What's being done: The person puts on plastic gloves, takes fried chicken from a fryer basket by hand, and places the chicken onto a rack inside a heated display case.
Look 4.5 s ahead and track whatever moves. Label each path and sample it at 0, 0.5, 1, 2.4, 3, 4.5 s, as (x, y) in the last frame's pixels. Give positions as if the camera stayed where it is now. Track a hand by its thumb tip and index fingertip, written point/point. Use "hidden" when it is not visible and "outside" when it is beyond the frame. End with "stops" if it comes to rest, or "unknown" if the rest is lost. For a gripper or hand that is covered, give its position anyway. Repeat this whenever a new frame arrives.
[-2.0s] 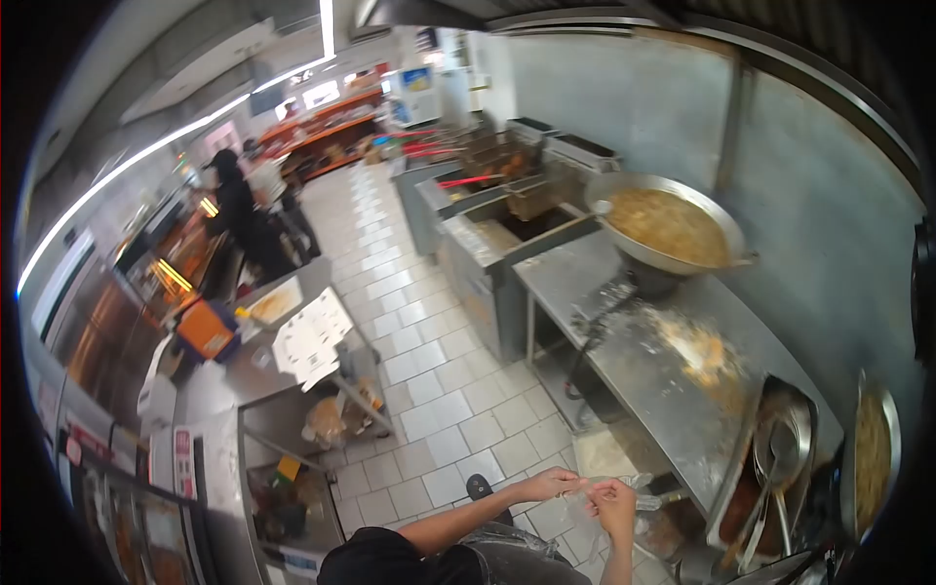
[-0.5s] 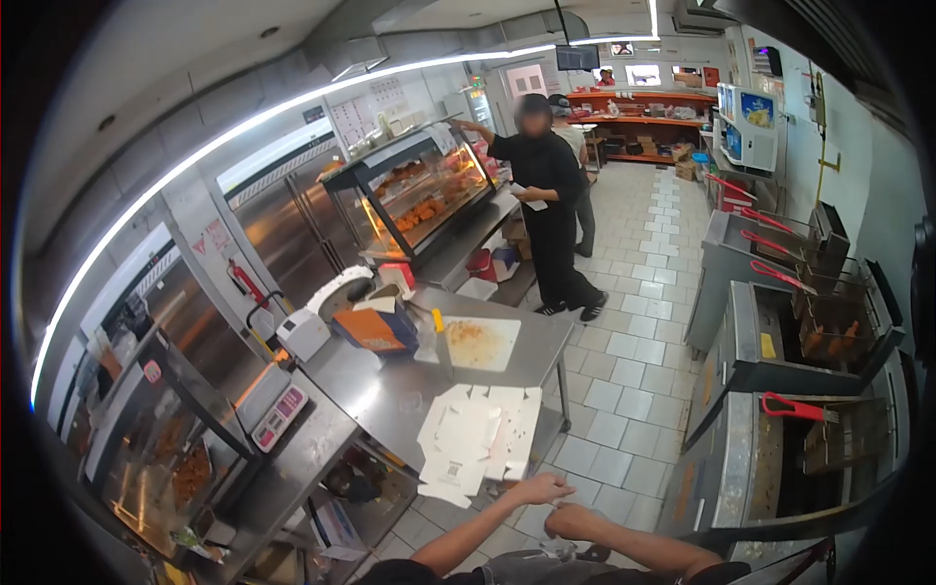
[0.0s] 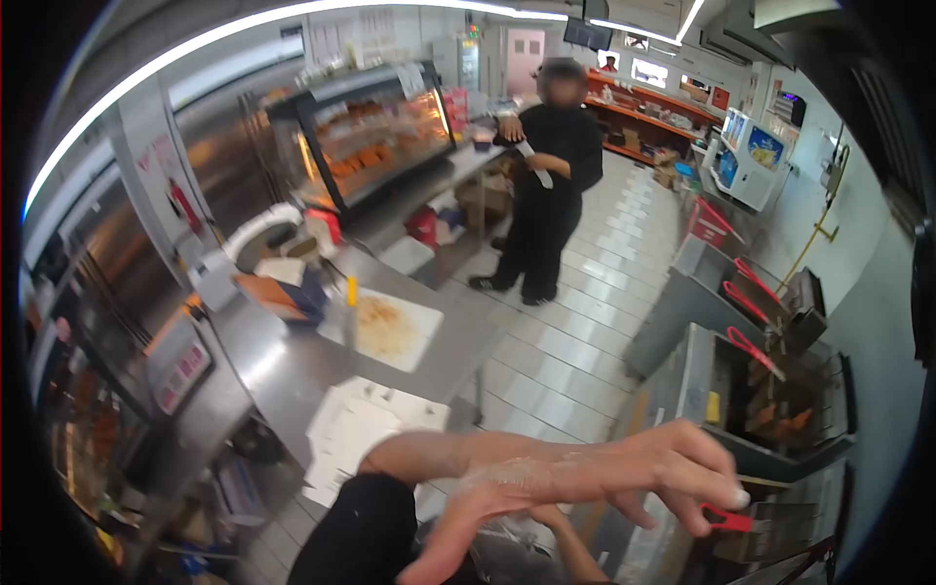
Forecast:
left hand: (373, 563)/(733, 496) (558, 221)/(631, 218) (615, 252)/(610, 243) (632, 258)/(635, 262) (626, 282)/(625, 289) (591, 346)/(590, 347)
right hand: (517, 505)/(518, 490) (617, 336)/(595, 327) (631, 234)/(611, 228) (656, 259)/(639, 270) (670, 360)/(665, 357) (788, 420)/(798, 422)

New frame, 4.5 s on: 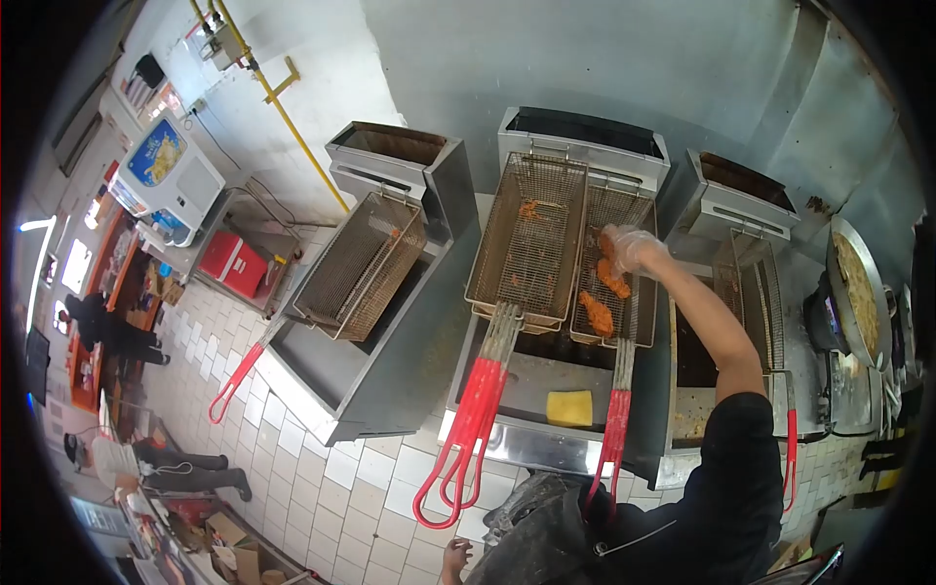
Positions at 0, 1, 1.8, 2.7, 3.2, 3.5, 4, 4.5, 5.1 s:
bunch of fried chicken pieces: (607, 278) (594, 295) hidden (685, 317) hidden hidden hidden hidden hidden
left hand: (469, 543)/(467, 540) (483, 541)/(482, 539) (485, 537)/(486, 538) (503, 560)/(501, 558) outside outside (772, 584)/(768, 583) (779, 570)/(777, 568) unknown
right hand: (614, 273)/(609, 243) (581, 303)/(606, 258) (591, 281)/(593, 265) (511, 410)/(448, 342) unknown

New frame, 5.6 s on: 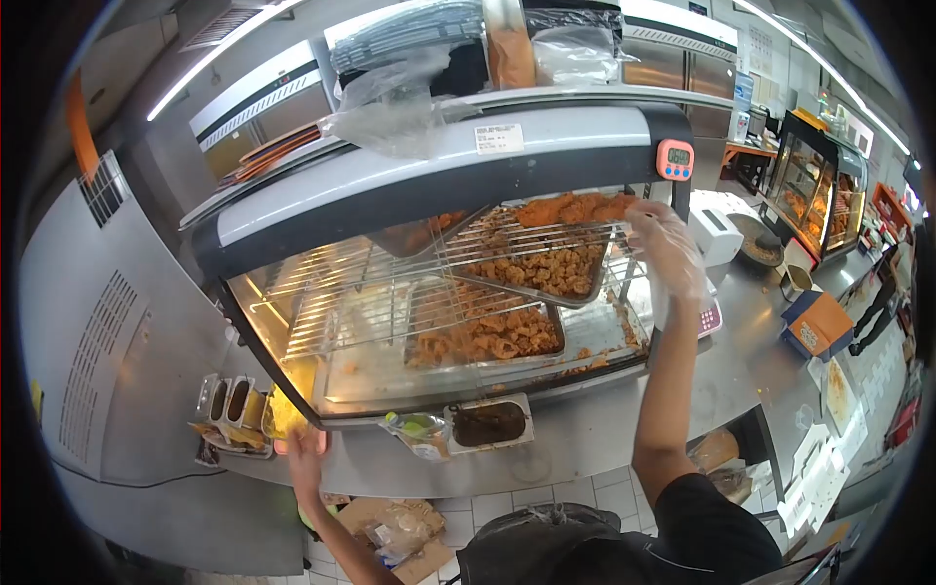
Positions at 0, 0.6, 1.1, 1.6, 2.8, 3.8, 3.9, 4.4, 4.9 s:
sliding glass display case door: (341, 329) (410, 315) (556, 305) (556, 305) hidden hidden hidden hidden hidden
left hand: (313, 433)/(303, 425) (417, 328)/(365, 318) (669, 425)/(665, 394) (678, 580)/(674, 580) unknown
right hand: (640, 213)/(639, 209) (665, 523)/(667, 516) (653, 523)/(661, 509) outside/(683, 578) unknown

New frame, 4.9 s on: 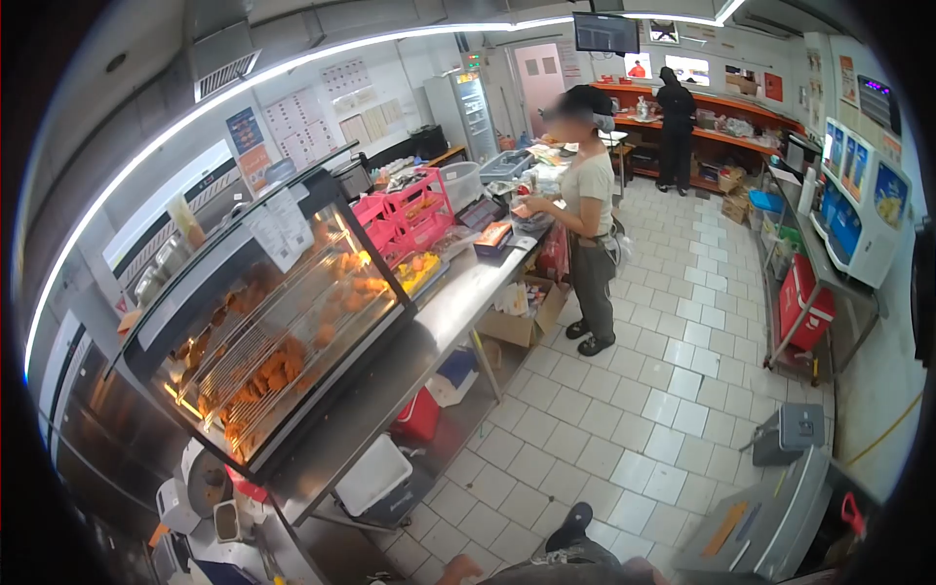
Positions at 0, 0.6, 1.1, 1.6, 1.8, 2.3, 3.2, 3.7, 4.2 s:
left hand: (482, 571)/(474, 570) (479, 496)/(481, 495) (489, 347)/(492, 351) (492, 347)/(490, 358) (492, 327)/(492, 336) (521, 335)/(521, 344) (508, 337)/(507, 346) (513, 351)/(513, 363) (503, 351)/(502, 361)
right hand: (614, 565)/(616, 569) (597, 235)/(573, 245) (534, 167)/(526, 179) (547, 141)/(548, 146) (552, 143)/(550, 148) (560, 148)/(559, 152) (546, 151)/(540, 150) (522, 131)/(516, 132) (521, 137)/(514, 141)

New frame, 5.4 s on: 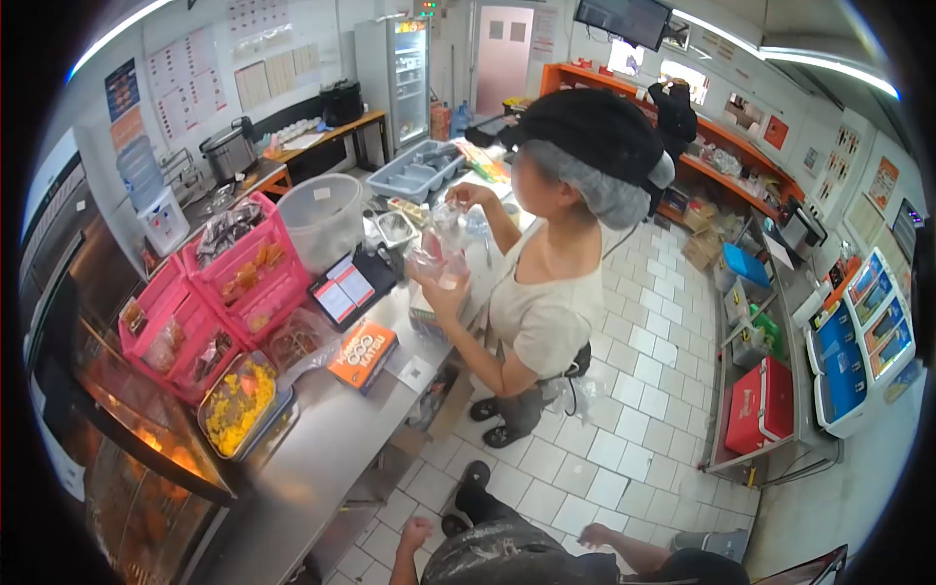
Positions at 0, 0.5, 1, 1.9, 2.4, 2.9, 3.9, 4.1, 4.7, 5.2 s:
left hand: (431, 527)/(428, 525) (443, 532)/(433, 528) (449, 515)/(436, 513) (393, 539)/(391, 539) unknown
right hand: (575, 545)/(576, 545) (564, 516)/(559, 513) (548, 452)/(546, 452) (503, 414)/(479, 381) unknown

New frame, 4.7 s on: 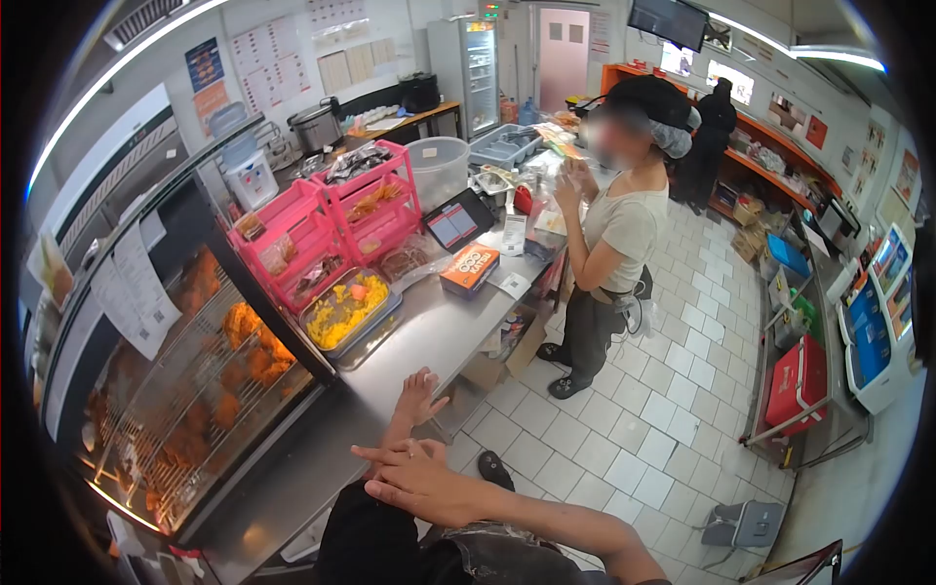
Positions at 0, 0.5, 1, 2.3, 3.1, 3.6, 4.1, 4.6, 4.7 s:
right hand: (376, 490)/(386, 490) (385, 494)/(378, 496) (384, 490)/(388, 487) (384, 489)/(353, 471) (387, 499)/(363, 478) (375, 492)/(365, 482) (370, 502)/(366, 481) (354, 493)/(378, 493) (351, 497)/(371, 497)

